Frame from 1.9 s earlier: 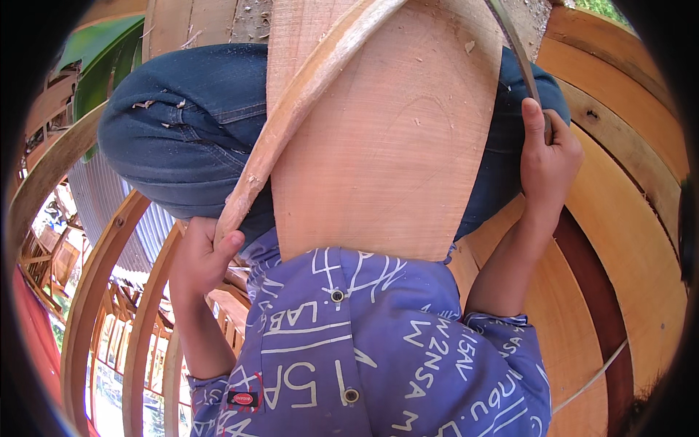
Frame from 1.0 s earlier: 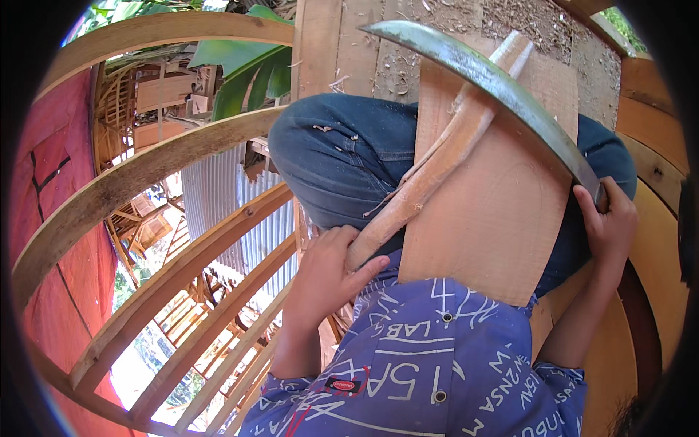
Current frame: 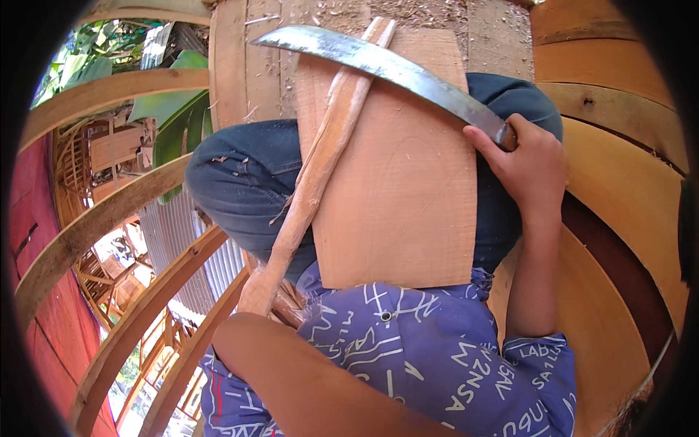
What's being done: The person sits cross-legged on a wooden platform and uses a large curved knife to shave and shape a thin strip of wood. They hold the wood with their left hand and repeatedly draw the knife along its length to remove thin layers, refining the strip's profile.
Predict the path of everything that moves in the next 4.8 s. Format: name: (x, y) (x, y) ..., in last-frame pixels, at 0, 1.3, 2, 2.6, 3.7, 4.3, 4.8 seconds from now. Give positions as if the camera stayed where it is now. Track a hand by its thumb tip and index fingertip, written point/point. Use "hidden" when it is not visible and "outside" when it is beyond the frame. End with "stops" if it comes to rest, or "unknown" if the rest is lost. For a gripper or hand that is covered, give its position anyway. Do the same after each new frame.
large curved knife: (406, 74) (415, 56) (413, 40) (414, 53) (407, 66) (369, 86) (320, 132)
long whittled wood strip: (318, 169) (318, 169) (318, 169) (318, 169) (337, 150) (353, 172) (352, 176)
right hand: (467, 130)/(517, 149) (487, 117)/(524, 137) (485, 112)/(523, 129) (484, 117)/(523, 137) (479, 131)/(519, 149) (467, 151)/(503, 149) (421, 169)/(472, 159)

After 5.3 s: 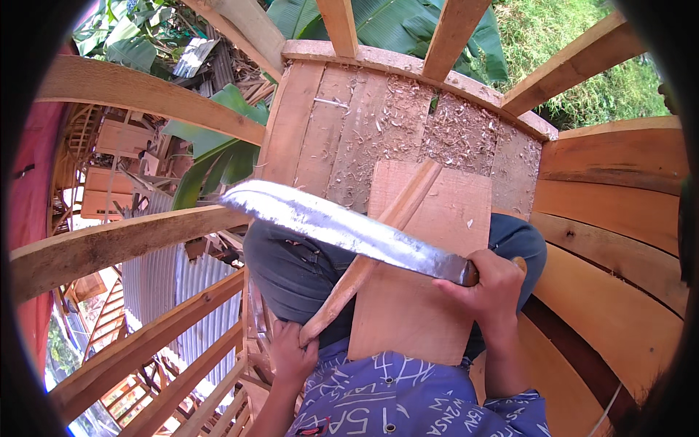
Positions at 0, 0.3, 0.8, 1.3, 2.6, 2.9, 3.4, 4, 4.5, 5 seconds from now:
large curved knife: (360, 235) (344, 229) (345, 212) (330, 203) (360, 162) (432, 76) (397, 99) (367, 155) (359, 177) (360, 184)
long whittled wood strip: (364, 262) (354, 248) (340, 240) (335, 239) (331, 230) (336, 232) (346, 234) (352, 239) (354, 238) (348, 235)
right hand: (439, 276)/(479, 273) (429, 278)/(471, 269) (431, 232)/(471, 223) (419, 222)/(457, 207) (460, 186)/(473, 184) (480, 173)/(491, 179) (482, 180)/(487, 176) (476, 202)/(480, 193) stops

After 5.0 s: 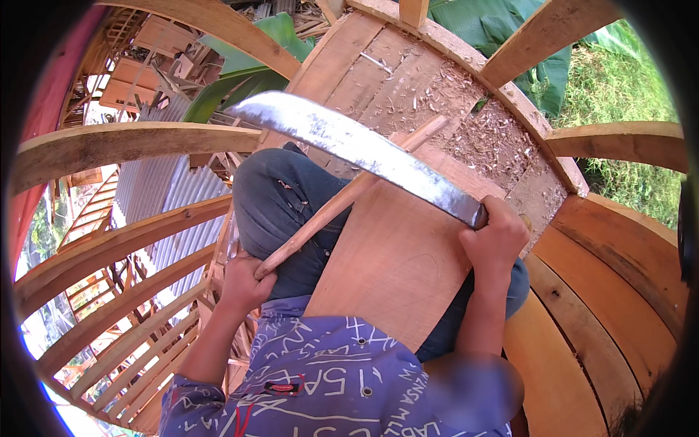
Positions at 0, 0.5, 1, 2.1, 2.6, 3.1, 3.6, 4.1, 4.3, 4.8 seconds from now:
large curved knife: (374, 153) (359, 166) (372, 149) (412, 122) (378, 148) (367, 155) (382, 150) (381, 149) (440, 148) (451, 151)
long whittled wood strip: (344, 198) (338, 196) (340, 194) (341, 192) (342, 190) (343, 189) (342, 187) (329, 184) (320, 184) (310, 170)
left hand: (271, 273)/(265, 276) (267, 272)/(261, 274) (266, 268)/(250, 272) (268, 268)/(258, 275) (269, 266)/(257, 274) (267, 266)/(251, 274) (266, 267)/(250, 274) (261, 266)/(247, 275) stops
right hand: (479, 220)/(486, 212) (470, 225)/(474, 215) (468, 227)/(475, 223) (474, 227)/(482, 219) (463, 231)/(469, 223) (461, 231)/(468, 227) (469, 231)/(476, 221) (470, 229)/(475, 219) (491, 223)/(497, 210) (497, 212)/(508, 194)

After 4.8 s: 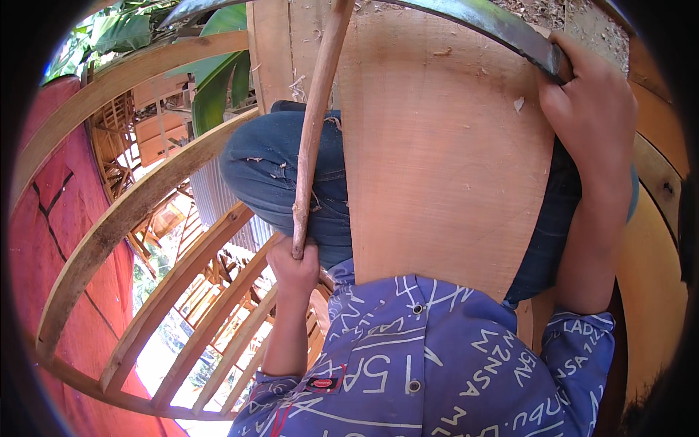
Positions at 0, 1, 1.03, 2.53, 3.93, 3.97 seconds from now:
large curved knife: (437, 5) outside outside (366, 64) hidden hidden
long whittled wood strip: (313, 115) (376, 143) (378, 144) (374, 150) (368, 126) (369, 126)
left hand: (309, 240)/(301, 254) (346, 245)/(322, 246) (348, 245)/(324, 245) (345, 244)/(321, 247) (337, 242)/(324, 241) (337, 242)/(324, 240)
right hand: (553, 65)/(554, 35) (564, 72)/(579, 65) (569, 71)/(583, 65) (528, 69)/(535, 53) (610, 70)/(622, 83) (610, 73)/(623, 87)

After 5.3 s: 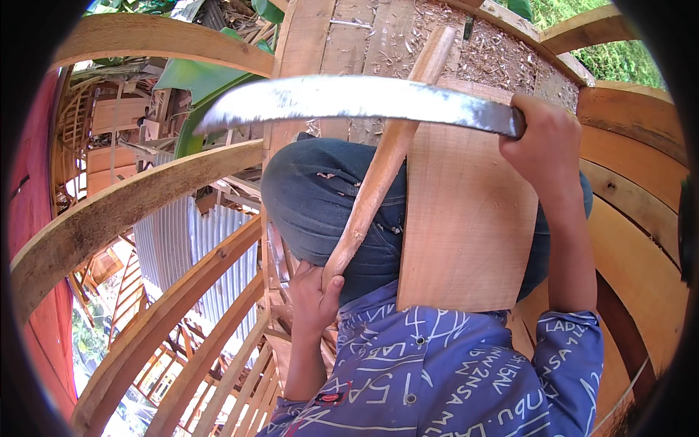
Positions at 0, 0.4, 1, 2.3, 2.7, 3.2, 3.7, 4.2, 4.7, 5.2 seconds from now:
large curved knife: (382, 98) (361, 154) (373, 120) (486, 57) (506, 53) (384, 68) (396, 51) (443, 56) (439, 55) (457, 50)
long whittled wood strip: (384, 164) (377, 172) (381, 163) (390, 157) (386, 152) (390, 155) (392, 155) (393, 158) (390, 156) (390, 150)
right hand: (512, 122)/(517, 115) (487, 152)/(496, 147) (505, 128)/(508, 114) (544, 115)/(550, 110) (531, 120)/(538, 125) (512, 116)/(516, 109) (514, 106)/(519, 99) (520, 102)/(523, 95) (514, 104)/(520, 101) (529, 102)/(533, 94)

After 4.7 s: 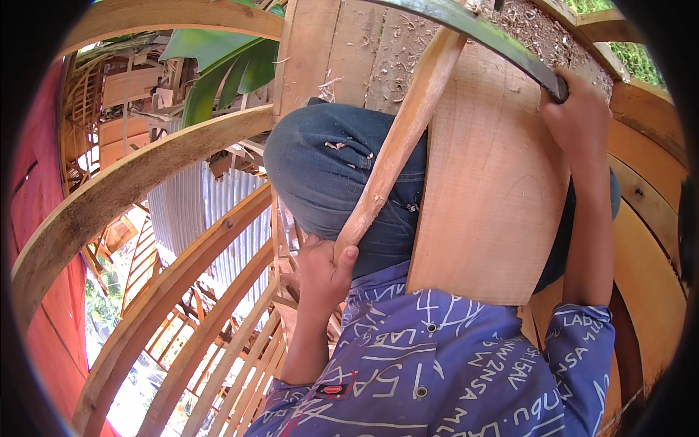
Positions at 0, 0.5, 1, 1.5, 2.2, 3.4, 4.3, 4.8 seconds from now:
large curved knife: (464, 21) (485, 17) (585, 19) (398, 75) (403, 76) (517, 33) (543, 25) (427, 13)
long whittled wood strip: (407, 126) (407, 120) (402, 112) (385, 121) (392, 123) (357, 105) (394, 110) (392, 115)
right hand: (547, 83)/(554, 81) (564, 84)/(569, 76) (600, 76)/(605, 83) (532, 97)/(533, 84) (537, 89)/(536, 74) (551, 75)/(558, 71) (567, 72)/(575, 69) (561, 81)/(559, 58)

